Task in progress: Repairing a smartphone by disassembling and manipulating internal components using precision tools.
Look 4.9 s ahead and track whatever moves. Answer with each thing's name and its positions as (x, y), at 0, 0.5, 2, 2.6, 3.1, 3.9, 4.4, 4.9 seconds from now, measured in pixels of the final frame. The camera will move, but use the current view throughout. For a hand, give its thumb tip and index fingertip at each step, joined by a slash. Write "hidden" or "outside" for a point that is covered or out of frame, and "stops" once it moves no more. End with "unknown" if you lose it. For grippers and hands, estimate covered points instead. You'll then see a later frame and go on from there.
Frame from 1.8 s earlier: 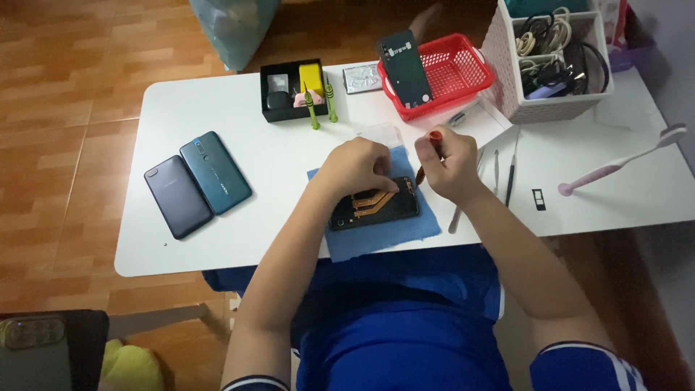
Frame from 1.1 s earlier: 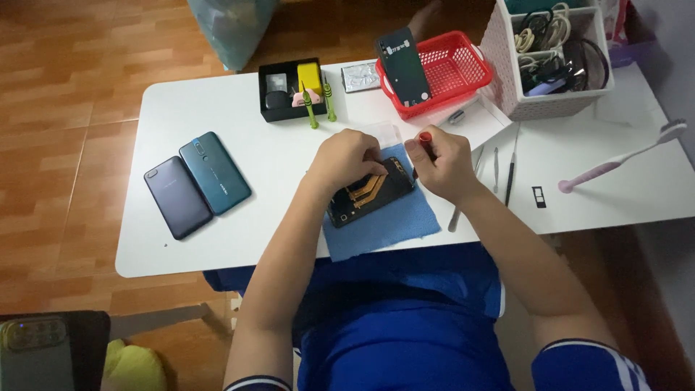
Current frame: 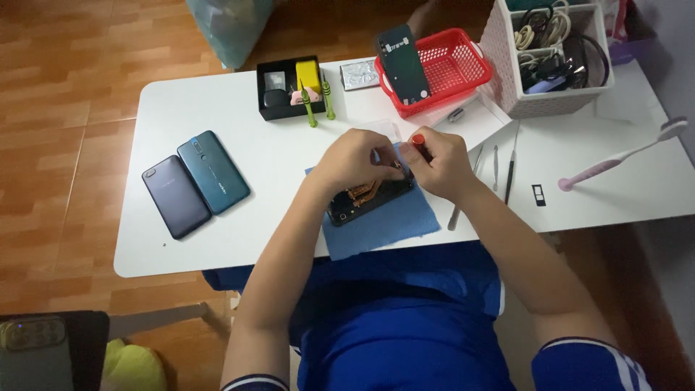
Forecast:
left hand: (400, 177)/(392, 160) (422, 176)/(415, 166) (422, 181)/(421, 161) (417, 183)/(425, 156) (420, 186)/(427, 148) (416, 184)/(424, 154) (423, 183)/(428, 145) (425, 181)/(430, 139)

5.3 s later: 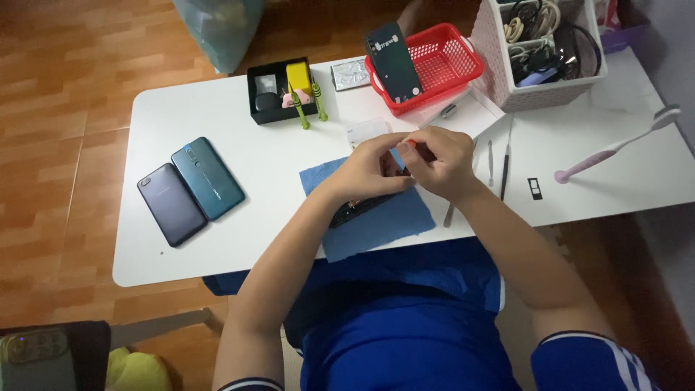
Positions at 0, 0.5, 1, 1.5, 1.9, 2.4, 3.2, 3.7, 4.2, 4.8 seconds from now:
red precision screwdriver: (412, 153) (411, 152) (411, 151) (411, 151) (411, 151) (412, 151) (410, 148) (408, 144) (383, 140) (383, 139)
left hand: (416, 180)/(422, 134) (418, 181)/(418, 140) (413, 177)/(420, 150) (413, 177)/(418, 152) (417, 176)/(423, 144) (414, 176)/(424, 143) (418, 177)/(417, 150) (346, 130)/(355, 111) (342, 131)/(347, 125) (338, 131)/(346, 123)
right hand: (401, 137)/(404, 149) (401, 137)/(404, 149) (400, 138)/(405, 147) (402, 136)/(405, 148) (402, 135)/(404, 148) (402, 136)/(404, 149) (400, 136)/(404, 147) (393, 140)/(405, 153) (379, 139)/(381, 138) (379, 139)/(381, 137)

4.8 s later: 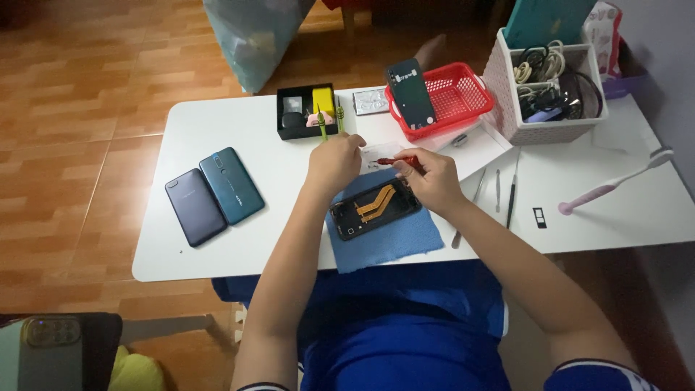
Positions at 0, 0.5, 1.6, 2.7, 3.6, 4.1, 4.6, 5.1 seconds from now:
red precision screwdriver: (396, 162) (412, 156) (358, 180) (396, 150) (396, 152) (381, 162) (354, 181) (349, 189)
left hand: (355, 152)/(362, 146) (362, 160)/(364, 150) (349, 245)/(348, 238) stops
right hand: (393, 162)/(395, 160) (420, 148)/(417, 151) (361, 161)/(362, 175) (398, 123)/(400, 139) (396, 128)/(399, 144) (384, 140)/(384, 155) (357, 163)/(358, 174) (349, 172)/(353, 183)

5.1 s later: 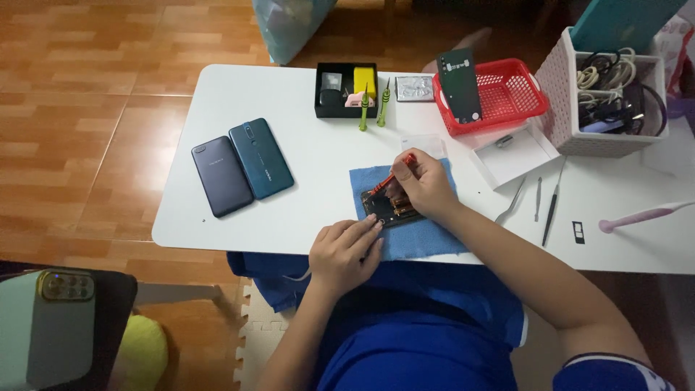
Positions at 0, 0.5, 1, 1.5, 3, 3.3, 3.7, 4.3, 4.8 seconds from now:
left hand: (380, 238)/(381, 228) (380, 238)/(380, 228) (380, 237)/(381, 228) (379, 238)/(381, 228) (376, 223)/(362, 196) stops

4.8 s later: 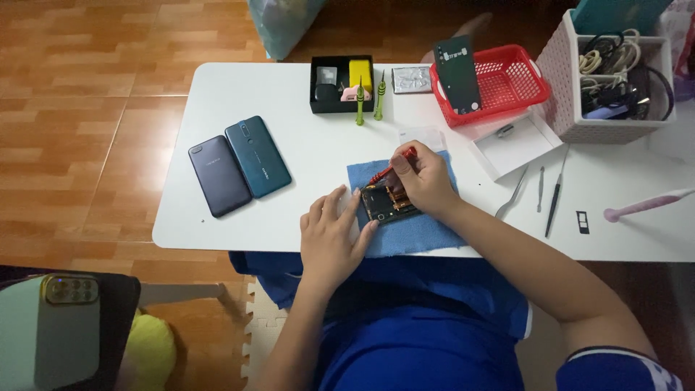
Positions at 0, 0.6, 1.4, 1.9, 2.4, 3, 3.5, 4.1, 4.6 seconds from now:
red precision screwdriver: (389, 169) (380, 173) (362, 170) stops
left hand: (376, 222)/(358, 193) (378, 224)/(359, 192) (363, 182)/(367, 178) (375, 187)/(368, 171) (373, 185)/(365, 167) (365, 185)/(360, 180) (368, 187)/(367, 176) (369, 189)/(374, 177) (374, 188)/(369, 167)
right hand: (393, 153)/(393, 164) (371, 172)/(377, 173) (352, 169)/(338, 156) (353, 172)/(337, 157) (354, 172)/(337, 157) stops

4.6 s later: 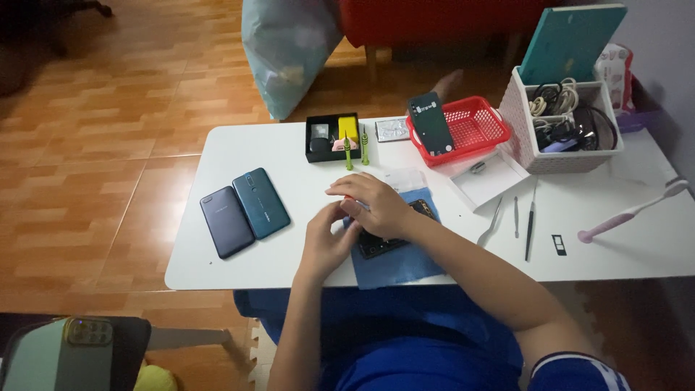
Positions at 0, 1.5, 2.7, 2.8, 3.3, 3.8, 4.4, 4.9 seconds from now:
red precision screwdriver: (350, 205) (349, 207) (380, 183) (403, 161) (403, 169) (404, 170) (373, 213) (372, 217)
left hand: (361, 222)/(355, 204) (363, 223)/(353, 205) (369, 247)/(346, 212) (370, 258)/(350, 215) (375, 262)/(356, 220) (374, 261)/(355, 221) (365, 271)/(358, 222) (362, 263)/(356, 247)
right hand: (343, 204)/(326, 193) (340, 206)/(326, 195) (377, 177)/(376, 180) (410, 145)/(407, 157) (397, 156)/(403, 171) (398, 158)/(403, 170) (367, 193)/(369, 211) (365, 194)/(369, 213)

